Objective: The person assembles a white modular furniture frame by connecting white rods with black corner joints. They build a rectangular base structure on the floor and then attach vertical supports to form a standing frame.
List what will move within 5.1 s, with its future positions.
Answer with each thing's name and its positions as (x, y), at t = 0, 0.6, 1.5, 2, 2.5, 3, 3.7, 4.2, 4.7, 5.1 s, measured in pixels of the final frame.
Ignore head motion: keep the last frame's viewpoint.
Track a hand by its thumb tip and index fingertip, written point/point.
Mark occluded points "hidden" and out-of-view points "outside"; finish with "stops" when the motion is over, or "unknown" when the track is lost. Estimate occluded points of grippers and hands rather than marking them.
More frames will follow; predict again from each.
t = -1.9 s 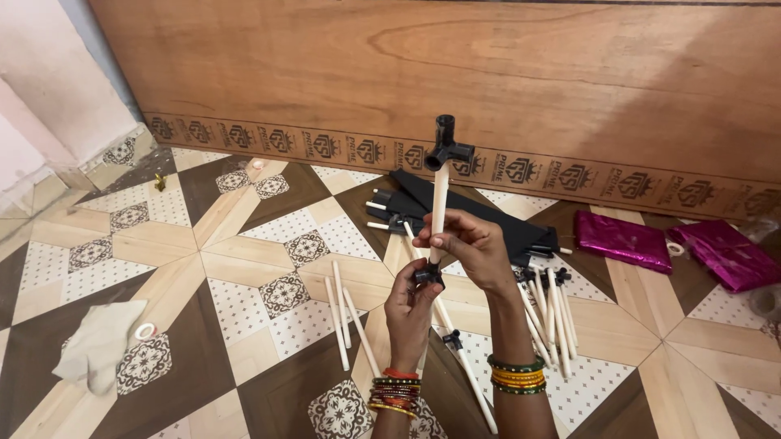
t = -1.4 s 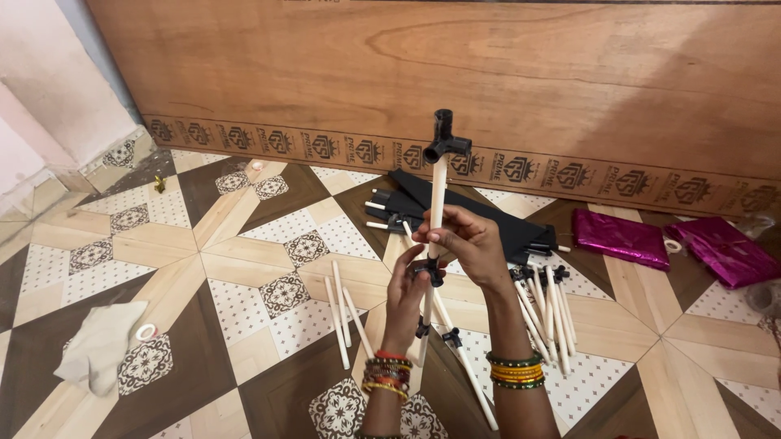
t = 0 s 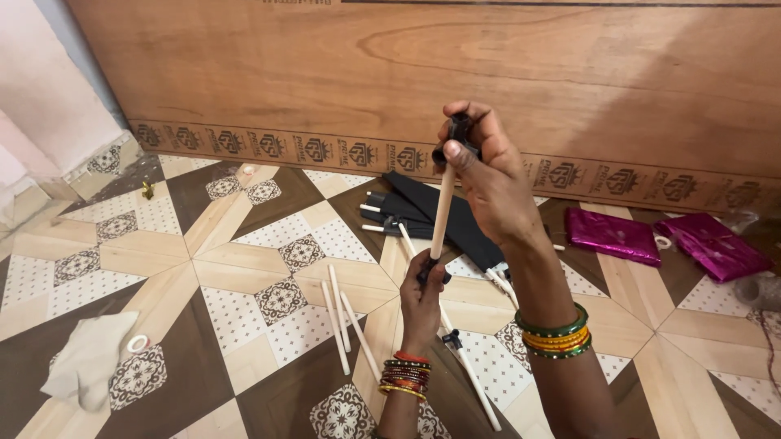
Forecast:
long white pole with black joints: (433, 273) (430, 278) (439, 279) (435, 282) (426, 284) (433, 284) (427, 284) stops
left hand: (441, 265)/(440, 252) (431, 269)/(434, 253) (453, 284)/(446, 262) (448, 288)/(437, 261) (444, 285)/(437, 259) (455, 307)/(432, 258) (397, 274)/(437, 258) (394, 266)/(442, 272) (389, 259)/(441, 258) (391, 255)/(432, 272)
right hand: (448, 141)/(450, 112) (437, 146)/(435, 121) (504, 146)/(483, 120) (462, 151)/(443, 144) (441, 163)/(414, 160) (458, 153)/(428, 144) (443, 156)/(410, 150) (444, 163)/(409, 154) (439, 163)/(403, 157) (431, 162)/(398, 157)

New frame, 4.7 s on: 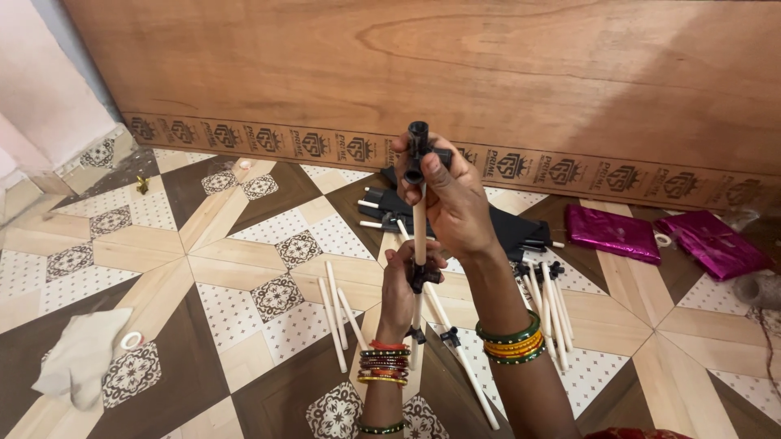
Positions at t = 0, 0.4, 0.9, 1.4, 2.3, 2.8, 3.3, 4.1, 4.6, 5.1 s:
long white pole with black joints: (420, 282) (420, 278) (429, 274) (435, 272) (432, 268) (424, 268) (413, 273) (397, 299) (398, 338) (390, 341)
short white rod: (355, 328) (355, 328) (355, 328) (355, 328) (355, 328) (355, 328) (355, 328) (355, 328) (355, 328) (357, 309)
left hand: (386, 253)/(438, 252) (388, 249)/(429, 266) (396, 249)/(437, 265) (417, 243)/(442, 268) (407, 234)/(434, 265) (403, 237)/(430, 262) (392, 237)/(417, 266) (392, 268)/(379, 250) (386, 311)/(382, 300) (368, 341)/(353, 336)
right hand: (437, 155)/(400, 149) (429, 154)/(395, 149) (463, 133)/(421, 112) (456, 142)/(423, 119) (426, 153)/(414, 131) (398, 155)/(409, 105) (373, 161)/(398, 117) (428, 239)/(439, 212) (397, 350)/(400, 341) (393, 353)/(393, 337)

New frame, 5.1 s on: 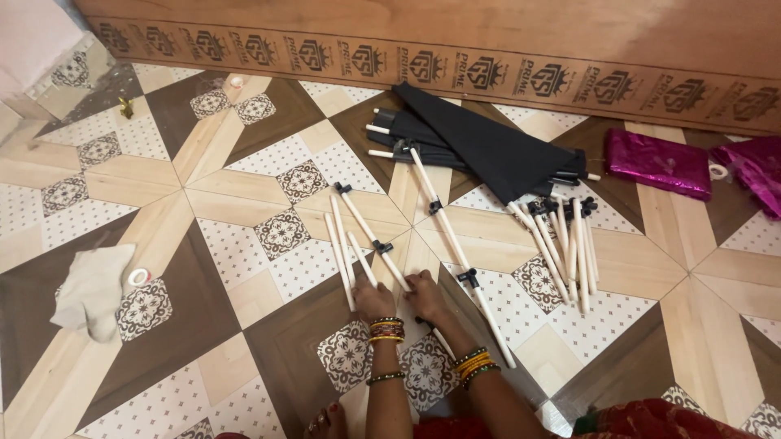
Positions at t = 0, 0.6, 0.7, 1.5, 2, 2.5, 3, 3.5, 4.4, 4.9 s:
long white pole with black joints: (404, 283) (406, 284) (404, 285) (406, 288) (469, 304) (510, 338) (518, 345) (517, 347) (519, 351) (513, 351)
long white pole with black joints: (451, 240) (451, 240) (451, 240) (461, 241) (514, 271) (533, 294) (525, 304) (531, 300) stops
short white rod: (365, 265) (427, 248) (426, 246) (483, 260) (548, 283) (508, 264) (482, 277) (443, 255) (419, 226) (413, 217)
left hand: (380, 284)/(365, 278) (413, 277)/(407, 274) (398, 275)/(381, 266) (383, 252)/(376, 247) (435, 278)/(428, 282) (413, 287)/(400, 293) (399, 283)/(384, 280) (398, 294)/(382, 290) (404, 294)/(399, 284) (403, 293)/(399, 282)
right hand: (406, 295)/(407, 279) (423, 251)/(423, 244) (426, 252)/(425, 241) (468, 255)/(467, 250) (526, 269)/(522, 261) (496, 260)/(498, 251) (466, 269)/(464, 258) (428, 275)/(413, 268) (403, 268)/(413, 270) (399, 266)/(416, 270)

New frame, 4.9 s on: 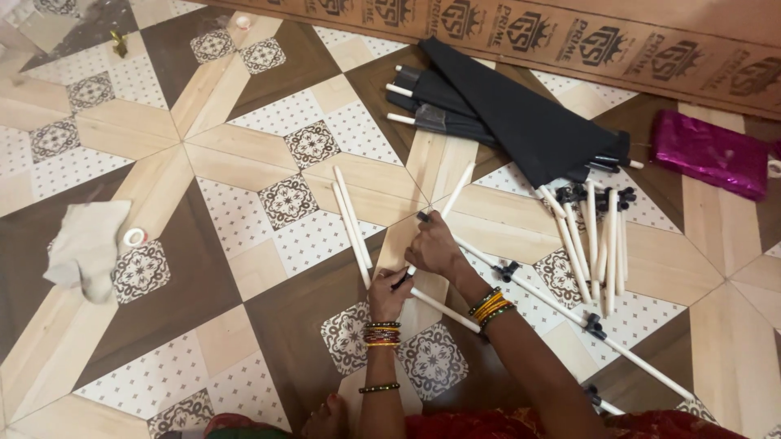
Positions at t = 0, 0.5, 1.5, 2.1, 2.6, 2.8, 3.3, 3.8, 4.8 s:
long white pole with black joints: (525, 355) (535, 375) (543, 395) (554, 402) (552, 404) (554, 403) (528, 372) (485, 321) (413, 302)
long white pole with black joints: (548, 299) (541, 302) (561, 301) (569, 292) (594, 252) (602, 256) (613, 251) (581, 212) (523, 244)
short white rod: (442, 218) (420, 253) (417, 271) (415, 277) (418, 284) (418, 284) (438, 236) (409, 181) (404, 162)
left hand: (412, 282)/(408, 269) (403, 308)/(391, 309) (432, 248)/(426, 232) (429, 237)/(430, 216) (433, 237)/(439, 225) (433, 237)/(440, 230) (420, 239)/(407, 230) (443, 282)/(398, 265) (411, 277)/(385, 266)
right hand: (410, 253)/(429, 259) (444, 241)/(441, 229) (453, 213)/(455, 202) (446, 218)/(447, 210) (447, 219)/(446, 207) (448, 219)/(445, 210) (475, 187)/(474, 182) (459, 137)/(464, 114) (502, 242)/(519, 228)

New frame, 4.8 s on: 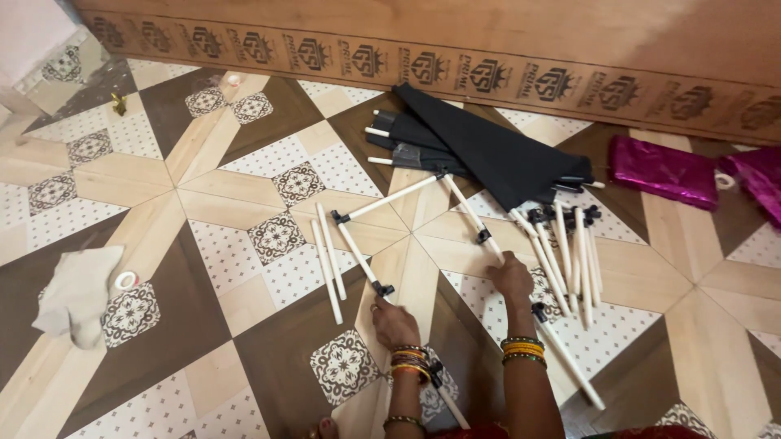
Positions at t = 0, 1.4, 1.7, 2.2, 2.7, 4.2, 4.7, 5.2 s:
long white pole with black joints: (406, 329) (373, 295) stops
long white pole with black joints: (510, 271) (487, 266) (485, 262) (486, 263) (490, 265) stops
short white rod: (392, 198) (405, 173) stops
short white rod: (332, 251) (332, 251) (332, 251) (332, 251) (332, 251) (366, 231) (434, 249) (431, 239)
left hand: (403, 304)/(377, 295) (373, 267)/(374, 258) (377, 262)/(357, 258) (370, 256)/(365, 261) (366, 256)/(362, 263) (383, 266)/(376, 270) (373, 267)/(351, 252) (372, 270)/(361, 248)
right hand: (488, 267)/(503, 254) (484, 257)/(485, 244) (473, 240)/(493, 222) (471, 231)/(478, 234) (477, 228)/(484, 235) (416, 246)/(414, 235) (406, 258)/(400, 249) (401, 252)/(397, 246)

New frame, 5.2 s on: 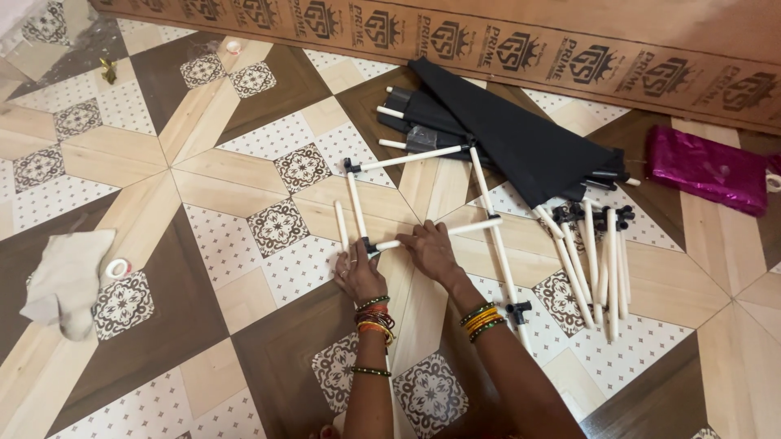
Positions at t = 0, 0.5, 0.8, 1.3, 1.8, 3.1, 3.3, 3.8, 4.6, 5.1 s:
long white pole with black joints: (375, 295) (373, 291) (371, 294) (371, 293) (371, 293) (371, 293) (364, 303) (365, 294) (373, 228) (373, 230)
long white pole with black joints: (504, 265) (504, 265) (504, 265) (506, 258) (508, 257) (503, 261) (500, 266) (510, 255) (510, 228) (507, 227)
short white rod: (411, 157) (411, 157) (411, 157) (411, 157) (411, 157) (411, 157) (401, 168) (420, 153) (443, 120) (438, 119)
short white rod: (439, 234) (438, 236) (435, 238) (430, 238) (420, 243) (425, 236) (421, 241) (430, 231) (441, 191) (438, 191)
short white rod: (345, 249) (345, 249) (345, 249) (345, 249) (345, 249) (345, 249) (338, 270) (345, 292) (348, 259) (352, 252)
left hand: (373, 263)/(361, 239) (372, 265)/(364, 238) (371, 265)/(364, 239) (462, 243)/(460, 225) (476, 230)/(477, 223) (352, 278)/(340, 270) (346, 284)/(332, 282) (355, 302)/(351, 310) (360, 259)/(353, 272) (372, 265)/(363, 269)
right hand: (405, 245)/(400, 238) (402, 248)/(398, 240) (400, 251)/(393, 239) (487, 214)/(509, 203) (493, 215)/(496, 210) (498, 260)/(507, 258) (495, 282)/(509, 281) (510, 274)/(518, 280) (535, 267)/(520, 273) (509, 266)/(510, 268)

